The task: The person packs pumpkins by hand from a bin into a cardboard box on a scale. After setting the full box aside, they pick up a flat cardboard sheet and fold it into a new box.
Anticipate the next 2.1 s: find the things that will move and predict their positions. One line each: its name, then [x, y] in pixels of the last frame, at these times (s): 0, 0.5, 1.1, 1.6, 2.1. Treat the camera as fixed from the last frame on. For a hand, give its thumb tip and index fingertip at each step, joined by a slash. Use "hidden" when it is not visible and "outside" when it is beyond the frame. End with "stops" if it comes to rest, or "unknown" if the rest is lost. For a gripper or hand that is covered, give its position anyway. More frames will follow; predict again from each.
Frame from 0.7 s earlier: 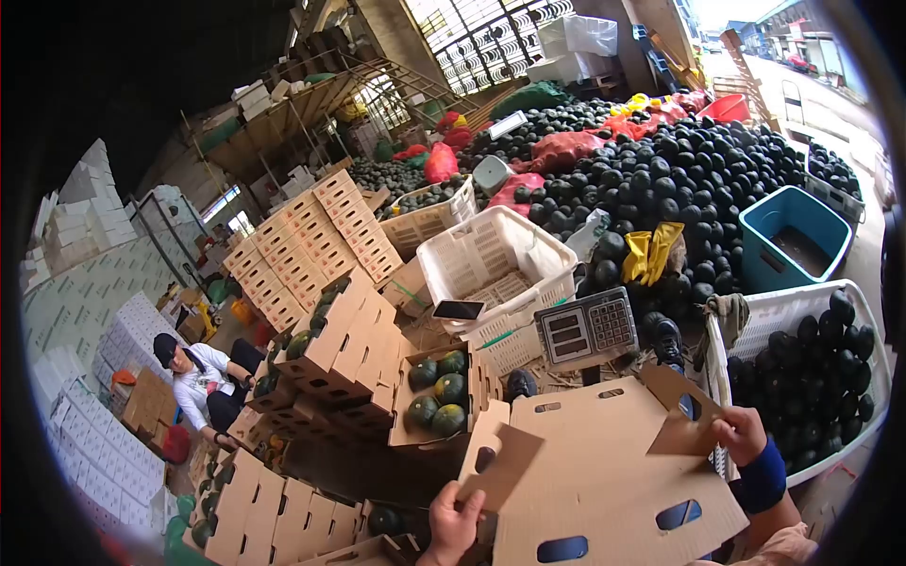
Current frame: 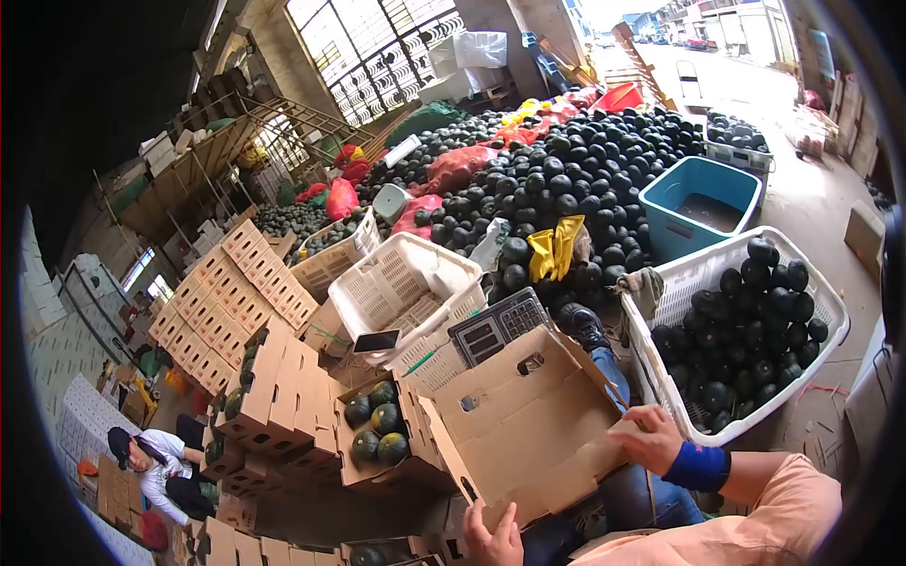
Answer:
brown cardboard box blank: [535, 432] [539, 427] [585, 477] [599, 502] [598, 502]
left hand: [526, 523]/[497, 506] [500, 519]/[492, 496] [463, 488]/[481, 482] [481, 497]/[484, 496] [520, 487]/[513, 480]
right hand: [621, 453]/[613, 433] [612, 485]/[601, 479] [629, 408]/[614, 381] [611, 423]/[609, 429] [593, 444]/[577, 431]

